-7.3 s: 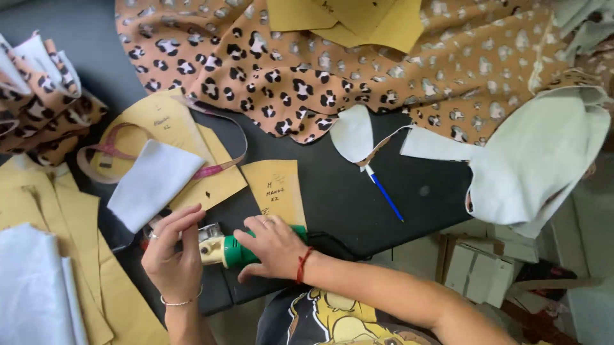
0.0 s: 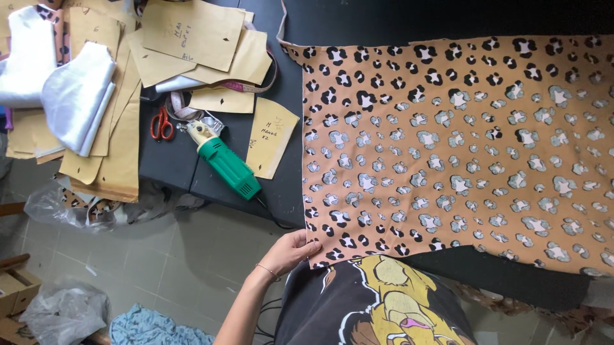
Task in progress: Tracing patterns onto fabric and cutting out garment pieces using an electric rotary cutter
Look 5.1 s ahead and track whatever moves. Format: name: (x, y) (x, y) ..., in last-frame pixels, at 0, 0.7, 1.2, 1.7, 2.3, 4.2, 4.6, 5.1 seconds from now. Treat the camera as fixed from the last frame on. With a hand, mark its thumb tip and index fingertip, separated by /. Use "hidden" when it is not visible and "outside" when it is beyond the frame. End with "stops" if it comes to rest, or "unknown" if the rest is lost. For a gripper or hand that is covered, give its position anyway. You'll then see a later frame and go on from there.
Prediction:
large leopard-print fabric: (460, 153) (450, 150) (450, 150) (450, 150) (450, 150) (485, 98) (491, 122) (491, 126)
brown paper sleeve pattern: (271, 136) (268, 124) (271, 88) (340, 90) (346, 82) (249, 94) stops
blue and white pen: hidden hidden (519, 186) (400, 106) (402, 107) outside (611, 332) (535, 290)
left hand: (330, 244)/(326, 249) (286, 137)/(267, 115) (272, 120)/(271, 106) (355, 122)/(357, 121) (352, 127)/(349, 106) outside/(246, 13) (360, 169)/(330, 145) (344, 166)/(326, 160)

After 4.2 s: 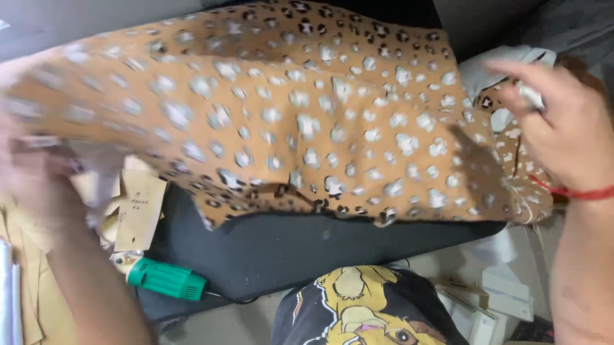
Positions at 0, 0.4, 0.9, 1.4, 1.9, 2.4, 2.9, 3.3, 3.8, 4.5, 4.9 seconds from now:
large leopard-print fabric: (297, 125) (325, 133) (325, 136) (292, 154) (206, 177) (206, 177) (206, 177) (206, 177) (206, 177) (279, 162) (304, 150)
brown paper sleeve pattern: (140, 206) (140, 206) (140, 206) (140, 206) (131, 212) (121, 198) (269, 227) (248, 182) (268, 207) (269, 203) (281, 199)
blue and white pen: (530, 96) (526, 228) (456, 230) (386, 232) (318, 234) (329, 229) (307, 204) (327, 195) (314, 220) (319, 251) (319, 251)
left hand: (59, 152)/(67, 162) (261, 219)/(229, 211) (254, 220)/(239, 223) (231, 230)/(222, 236) (182, 232)/(152, 223) (109, 231)/(97, 237) (253, 234)/(245, 228) (222, 232)/(223, 229) (220, 241)/(199, 227) (217, 240)/(203, 227) (244, 212)/(225, 196)
right hand: (504, 90)/(491, 67) (497, 235)/(521, 215) unknown

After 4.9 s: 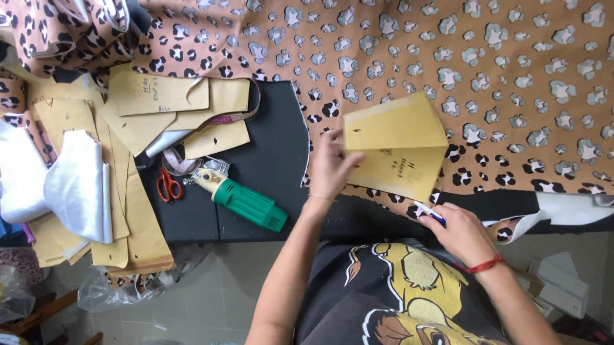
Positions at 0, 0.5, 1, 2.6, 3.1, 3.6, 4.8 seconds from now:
large leopard-print fabric: (460, 86) (438, 82) (498, 64) hidden outside outside (585, 52)
brown paper sleeve pattern: (396, 147) (210, 124) stops
blue and white pen: (431, 214) outside outside hidden hidden hidden outside
left hand: (357, 153)/(336, 131) (199, 150)/(152, 149) (583, 190)/(585, 166) unknown
right hand: (423, 219)/(429, 219) (599, 218)/(598, 217) outside unknown

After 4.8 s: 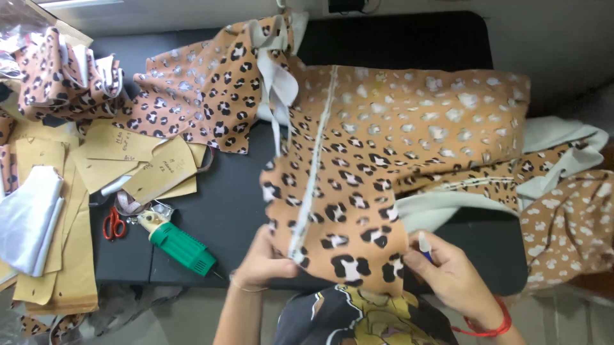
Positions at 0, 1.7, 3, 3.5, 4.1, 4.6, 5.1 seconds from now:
large leopard-print fabric: (369, 144) (383, 179) (349, 198) (323, 187) stops
brown paper sleeve pattern: (161, 171) (161, 171) (161, 171) (161, 171) (163, 164) (174, 171) (306, 221)
blue and white pen: (424, 247) (551, 311) hidden hidden (496, 269) (408, 258) (314, 240)
left hand: (300, 266)/(293, 257) (168, 284)/(180, 253) (208, 306)/(196, 290) (184, 254)/(175, 238) (170, 199)/(165, 193) (136, 194)/(151, 188) (290, 248)/(280, 234)
right hand: (408, 253)/(396, 250) (562, 306)/(559, 293) unknown

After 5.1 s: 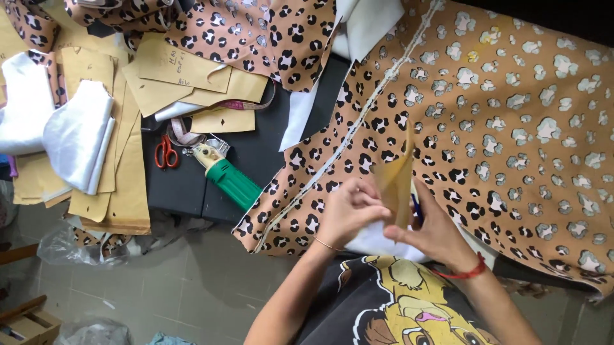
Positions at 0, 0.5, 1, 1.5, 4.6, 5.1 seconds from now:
large leopard-print fabric: (470, 144) (470, 144) (470, 144) (470, 144) (551, 124) (530, 131)
brown paper sleeve pattern: (397, 182) (485, 127) (397, 141) (396, 142) (213, 42) (213, 42)
blue and white pen: (416, 206) (402, 188) (391, 174) (411, 176) outside outside
left hand: (389, 211)/(375, 194) (377, 169)/(373, 157) (364, 179)/(344, 137) (318, 168)/(299, 145) (136, 194)/(142, 186) (552, 222)/(520, 222)
right hand: (385, 228)/(410, 176) (488, 171)/(507, 163) (413, 188)/(394, 166) (403, 201)/(403, 170) (611, 270)/outside outside

